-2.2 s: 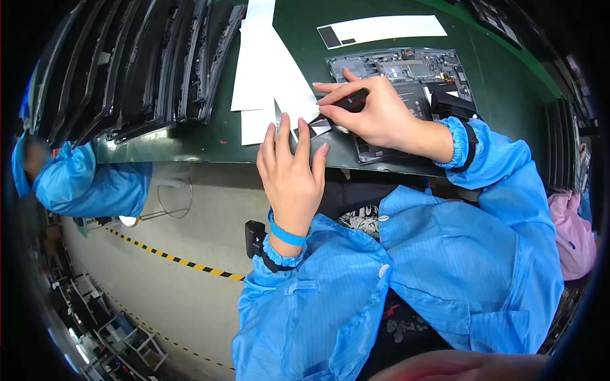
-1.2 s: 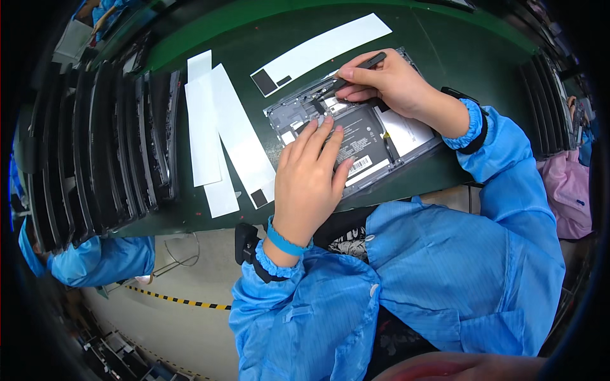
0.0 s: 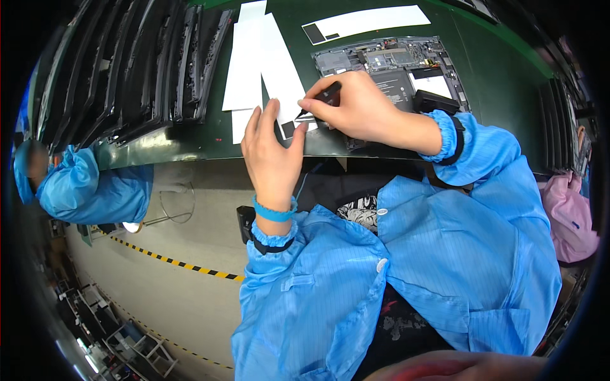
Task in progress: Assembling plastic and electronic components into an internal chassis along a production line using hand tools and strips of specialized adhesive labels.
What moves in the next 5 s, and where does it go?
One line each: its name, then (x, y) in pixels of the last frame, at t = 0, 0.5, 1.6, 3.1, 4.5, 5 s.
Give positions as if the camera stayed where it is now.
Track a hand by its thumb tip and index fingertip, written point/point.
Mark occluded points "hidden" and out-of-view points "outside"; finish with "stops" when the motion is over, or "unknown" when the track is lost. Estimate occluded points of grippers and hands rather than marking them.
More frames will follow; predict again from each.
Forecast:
black tweezers: (320, 98) (321, 102) (321, 102) (442, 40) outside hidden
open laptop chassis with battery: (393, 88) (393, 88) (393, 88) (393, 88) outside outside
left hand: (299, 126)/(275, 103) (308, 124)/(278, 104) (304, 129)/(285, 120) (432, 106)/(437, 91) (318, 114)/(300, 83) (329, 123)/(309, 96)
right hand: (309, 103)/(312, 98) (309, 106)/(313, 103) (309, 108)/(308, 106) (435, 36)/(438, 38) outside outside

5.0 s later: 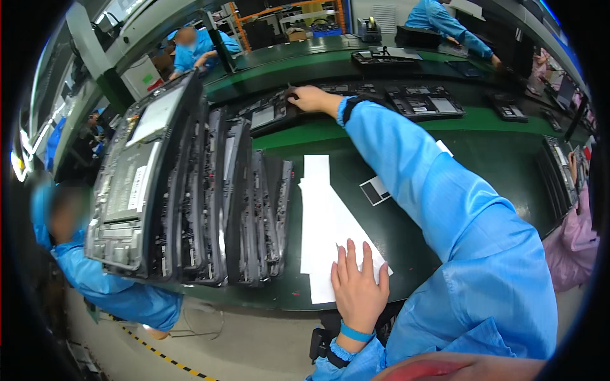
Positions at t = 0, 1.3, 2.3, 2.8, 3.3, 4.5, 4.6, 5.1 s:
black tweezers: hidden hidden (491, 207) (494, 206) (486, 209) (398, 161) (396, 164) (395, 172)
open laptop chassis with battery: (269, 111) (256, 121) stops
open laptop chassis with battery: (424, 102) (417, 146) (443, 222) (444, 227) (440, 225) (437, 238) stops
left hand: (384, 266)/(366, 245) (367, 264)/(357, 244) unknown
right hand: (288, 100)/(285, 93) (471, 123)/(467, 102) (483, 215)/(482, 201) (487, 215)/(486, 202) (487, 215)/(485, 202) (393, 161)/(391, 167) (389, 164)/(388, 169) (389, 174)/(387, 173)

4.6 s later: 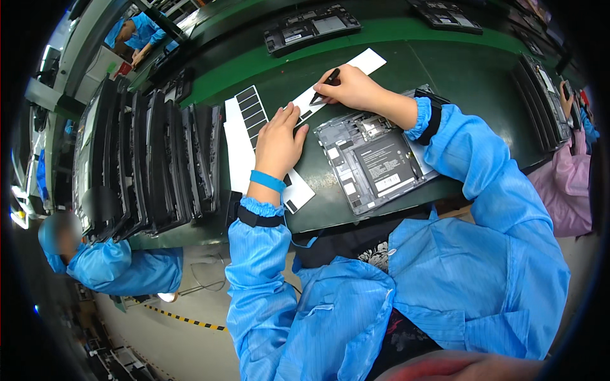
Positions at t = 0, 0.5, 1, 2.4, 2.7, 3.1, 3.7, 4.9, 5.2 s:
black tweezers: (325, 85) (325, 93) (324, 84) (416, 91) (415, 94) (415, 96) (427, 83) (304, 170) (382, 104)
right hand: (315, 86)/(319, 91) (317, 97)/(319, 95) (315, 88)/(321, 89) (410, 90)/(403, 89) (408, 93)/(402, 94) (406, 96)/(401, 96) (421, 79)/(411, 78) (296, 182)/(296, 175) (362, 113)/(354, 110)

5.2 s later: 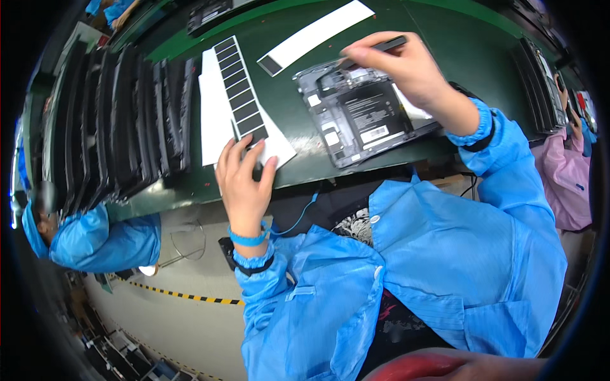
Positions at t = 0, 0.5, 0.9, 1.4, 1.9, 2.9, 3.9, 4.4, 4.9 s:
black tweezers: (374, 50) (379, 53) (382, 48) (374, 50) (367, 45) (354, 42) (360, 35) (349, 38) (277, 48)
strip of black adhesive labels: (239, 93) (239, 93) (239, 93) (239, 93) (239, 93) (239, 93) (245, 85) (274, 124) (288, 145)
left hand: (272, 158)/(261, 145) (355, 133)/(353, 99) (352, 136)/(355, 100) unknown
right hand: (351, 56)/(341, 55) (369, 50)/(363, 54) (377, 44)/(370, 47) (367, 48)/(363, 51) (360, 39)/(359, 41) (347, 32)/(354, 41) (352, 30)/(346, 36) (345, 31)/(336, 38) (263, 51)/(270, 53)

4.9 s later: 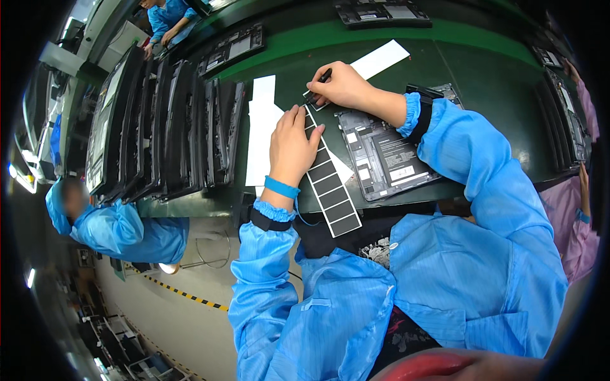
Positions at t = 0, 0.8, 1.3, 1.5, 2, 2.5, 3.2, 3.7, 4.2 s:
black tweezers: (319, 83) (319, 84) (319, 85) (317, 87) (347, 71) (459, 86) (456, 89) (456, 89) (475, 84)
left hand: (318, 126)/(300, 108) (321, 127)/(296, 108) (320, 127)/(297, 108) (320, 126)/(295, 107) (314, 124)/(291, 102) (428, 141)/(430, 113) (437, 157)/(445, 132) (439, 162)/(442, 128) (408, 145)/(392, 120)
right hand: (307, 85)/(313, 86) (310, 88)/(314, 90) (309, 90)/(314, 91) (309, 95)/(310, 93) (335, 77)/(331, 80) (455, 83)/(448, 83) (450, 85)/(445, 87) (450, 86)/(445, 89) (473, 79)/(466, 82)

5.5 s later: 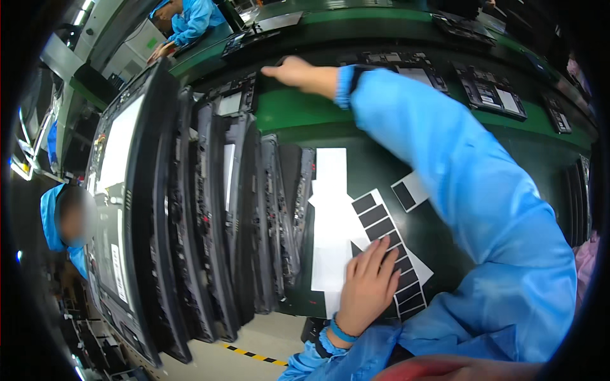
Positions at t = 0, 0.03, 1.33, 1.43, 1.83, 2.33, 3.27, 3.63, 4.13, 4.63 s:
black tweezers: hidden hidden (464, 42) (489, 64) hidden hidden hidden hidden (530, 172) (425, 148)
open laptop chassis with battery: (400, 71) (400, 71) (382, 65) (386, 107) (198, 155) (94, 188) (98, 184) stops
open laptop chassis with battery: hidden hidden hidden hidden (392, 96) (345, 75) (394, 75) (465, 230) (474, 252) (474, 252)
left hand: (392, 273)/(391, 251) (393, 273)/(392, 251) (380, 295)/(335, 249) (330, 322)/(303, 247) unknown
right hand: (265, 71)/(279, 72) (248, 77)/(267, 77) (452, 43)/(442, 33) (476, 67)/(460, 45) (412, 36)/(388, 37) (378, 70)/(401, 59) (447, 49)/(445, 40) (524, 196)/(519, 173) (529, 170)/(510, 168) (421, 149)/(420, 146)

